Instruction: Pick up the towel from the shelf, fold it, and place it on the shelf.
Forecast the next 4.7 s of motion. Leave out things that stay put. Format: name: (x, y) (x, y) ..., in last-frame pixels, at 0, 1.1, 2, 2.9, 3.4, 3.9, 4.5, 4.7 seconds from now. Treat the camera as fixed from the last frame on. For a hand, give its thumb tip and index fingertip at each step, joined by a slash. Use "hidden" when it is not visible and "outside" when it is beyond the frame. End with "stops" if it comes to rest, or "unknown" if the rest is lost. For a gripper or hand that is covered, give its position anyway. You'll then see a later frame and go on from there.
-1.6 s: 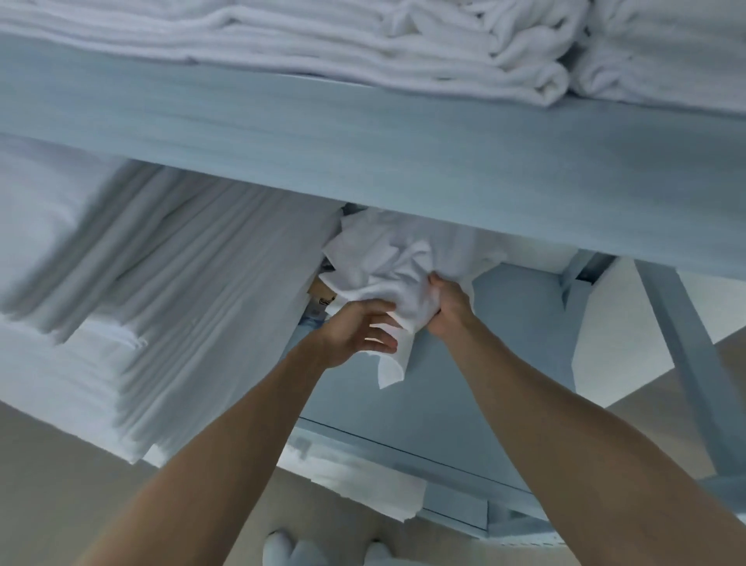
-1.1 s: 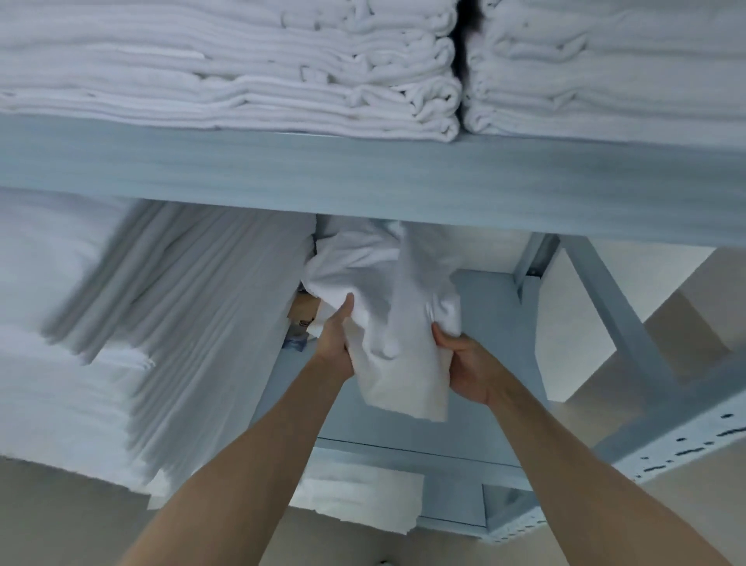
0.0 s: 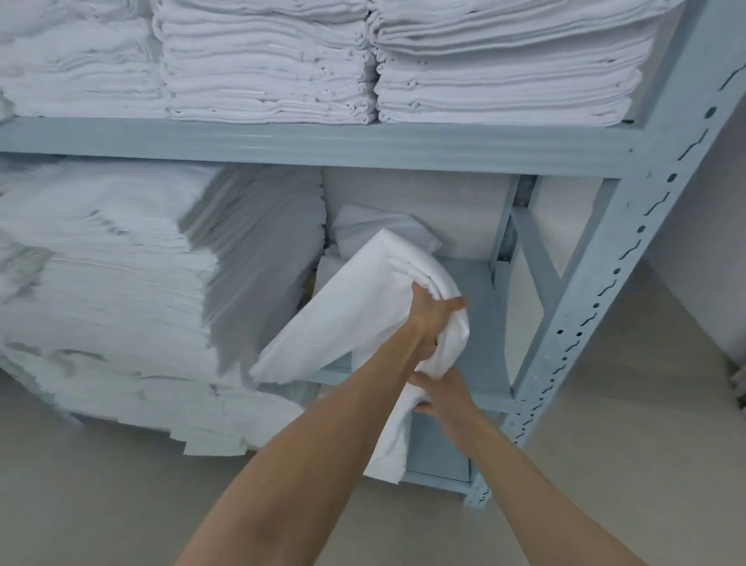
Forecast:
white towel: (373, 315) (296, 445) outside (330, 513) (311, 486) (335, 510) (365, 495) (360, 485)
left hand: (469, 299)/(438, 287) (224, 401)/(232, 414) (192, 492)/(163, 472) (277, 373)/(279, 391) (240, 354)/(233, 363) (255, 436)/(213, 438) (220, 402)/(198, 422) (252, 393)/(214, 426)
right hand: (403, 377)/(408, 362) (382, 444)/(355, 428) (320, 477)/(306, 498) (384, 471)/(423, 495) (408, 437)/(407, 447) (450, 381)/(463, 386) (452, 397)/(496, 416) (470, 384)/(489, 410)

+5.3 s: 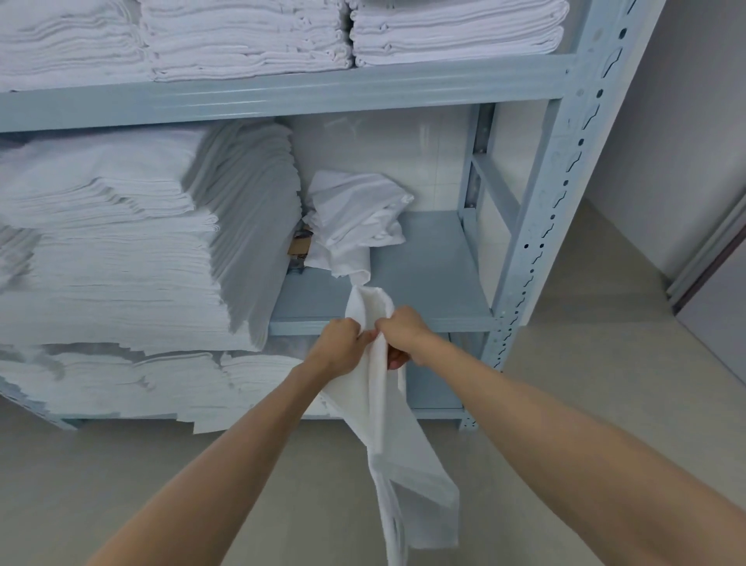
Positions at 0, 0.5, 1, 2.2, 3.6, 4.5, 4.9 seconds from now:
white towel: (387, 414) (376, 403) (382, 403) (369, 405) (383, 343) (378, 378) (356, 458)
left hand: (371, 328)/(352, 350) (367, 333)/(349, 360) (386, 363)/(373, 353) (323, 340)/(336, 342) (336, 373)/(306, 358) (352, 360)/(354, 381) (342, 328)/(344, 342)
right hand: (383, 329)/(383, 341) (397, 329)/(385, 337) (394, 329)/(372, 335) (387, 361)/(390, 312) (366, 262)/(387, 256) (419, 303)/(443, 287) (429, 403)/(404, 447)

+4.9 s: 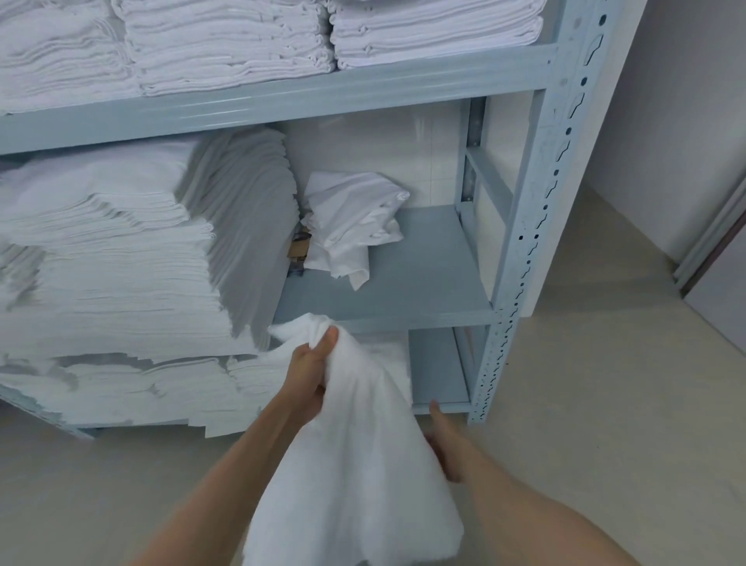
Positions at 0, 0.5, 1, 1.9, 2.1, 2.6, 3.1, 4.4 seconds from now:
white towel: (356, 455) (388, 420) (388, 407) (387, 417) (384, 427) (389, 437) (404, 375) (423, 278)
left hand: (337, 329)/(341, 343) (325, 326)/(329, 344) (305, 316)/(323, 325) (329, 381)/(333, 347) (325, 419)/(334, 373) (343, 393)/(336, 375) (359, 350)/(345, 342) (372, 312)/(385, 305)
right hand: (428, 399)/(405, 443) (440, 389)/(431, 405) (458, 324)/(443, 332) (443, 383)/(446, 340) (450, 403)/(447, 351) (469, 404)/(457, 369) (466, 349)/(464, 336) (484, 320)/(480, 299)

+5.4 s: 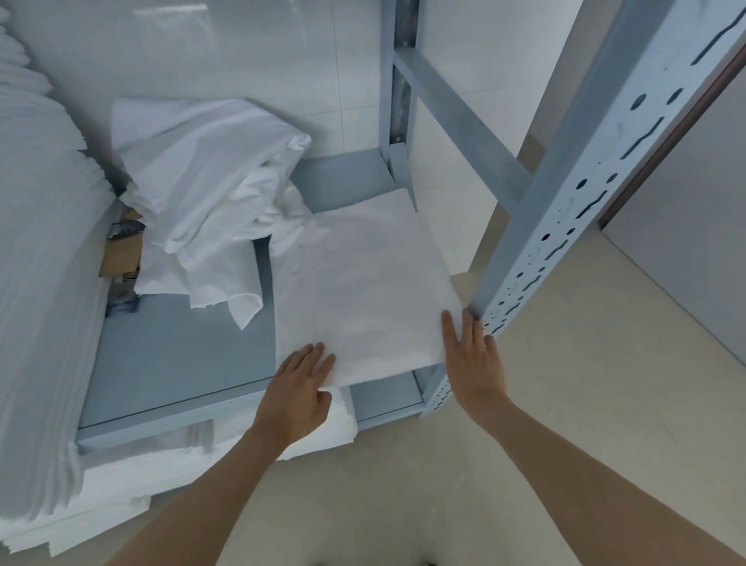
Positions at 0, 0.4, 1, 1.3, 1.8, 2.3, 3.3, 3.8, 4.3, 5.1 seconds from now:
white towel: (207, 181) (207, 181) (207, 181) (207, 181) (207, 181) (207, 181) (207, 181) (203, 174) (242, 158) (321, 308)
left hand: (315, 394)/(326, 365) (372, 335)/(357, 303) (306, 291)/(319, 302) (192, 264)/(226, 288) (88, 332)/(114, 347) (158, 313)/(164, 315) (191, 276)/(191, 268) (131, 246)/(153, 263) (130, 168)/(170, 179) (214, 397)/(217, 386)
right hand: (460, 353)/(455, 307) (404, 322)/(415, 290) (399, 278)/(398, 281) (331, 225)/(324, 256) (241, 284)/(270, 298) (236, 316)/(244, 267) (204, 228)/(228, 221) (186, 189)/(197, 174) (239, 34)/(237, 57) (415, 186)/(389, 227)

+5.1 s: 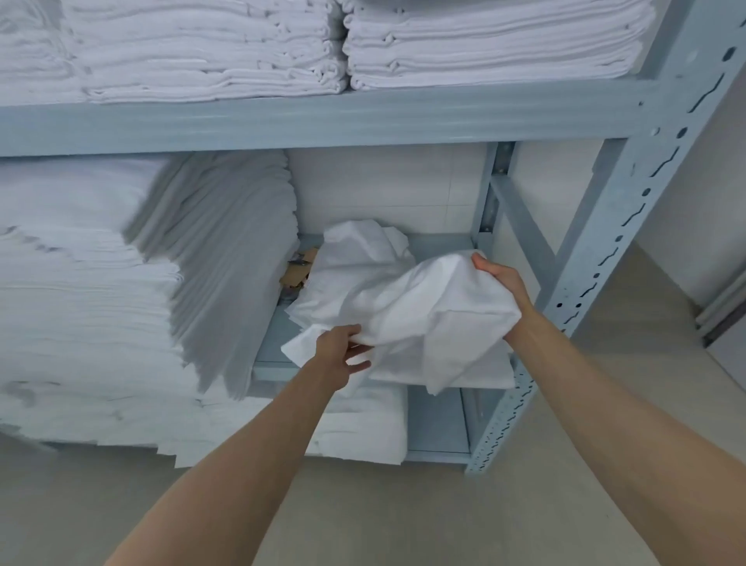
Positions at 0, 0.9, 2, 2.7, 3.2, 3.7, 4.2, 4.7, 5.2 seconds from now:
white towel: (414, 313) (303, 370) (342, 506) (339, 474) (411, 452) (456, 493) outside outside outside
left hand: (362, 332)/(360, 332) (232, 368)/(227, 376) (328, 387)/(334, 375) (261, 383)/(259, 382) (277, 417)/(259, 437) (410, 396)/(385, 433) (470, 466)/(434, 505) (477, 485)/(452, 508) (462, 503)/(477, 500)
right hand: (468, 257)/(454, 270) (313, 284)/(290, 307) (368, 518)/(382, 481) (460, 361)/(474, 413) (486, 379)/(531, 435) (614, 458)/(621, 473) (468, 484)/(460, 501) (489, 501)/(472, 501) (537, 509)/(509, 530)

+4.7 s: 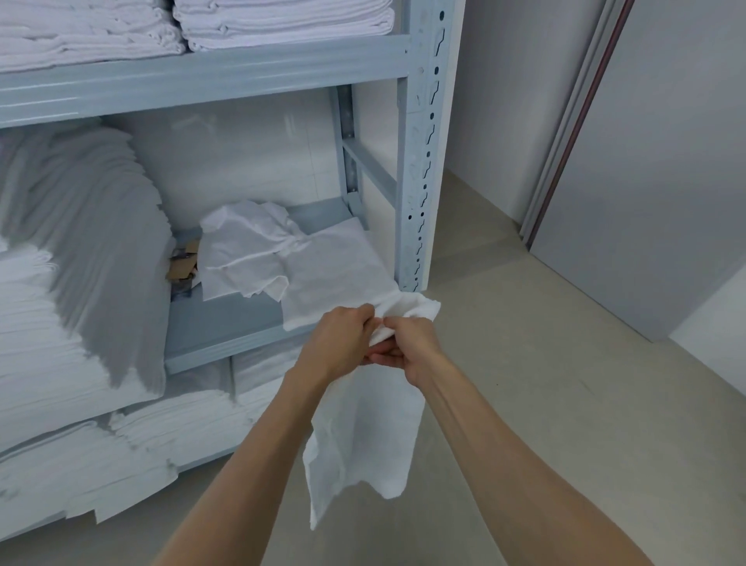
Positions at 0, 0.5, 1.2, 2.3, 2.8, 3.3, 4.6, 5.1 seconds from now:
white towel: (367, 414) (391, 392) (369, 390) (361, 399) (337, 363) (352, 307) (326, 385) (325, 379)
left hand: (371, 316)/(358, 333) (366, 332)/(374, 327) (331, 330)/(341, 315) (337, 319)/(335, 294) (301, 355)/(256, 327) (295, 352)/(291, 350) (288, 285)/(292, 298) (246, 316)/(243, 328)
right hand: (383, 328)/(373, 333) (410, 316)/(397, 334) (435, 330)/(436, 322) (335, 333)/(347, 311) (294, 288)/(329, 290) (315, 214)/(356, 209) (391, 368)/(382, 396) (389, 286)/(392, 297)

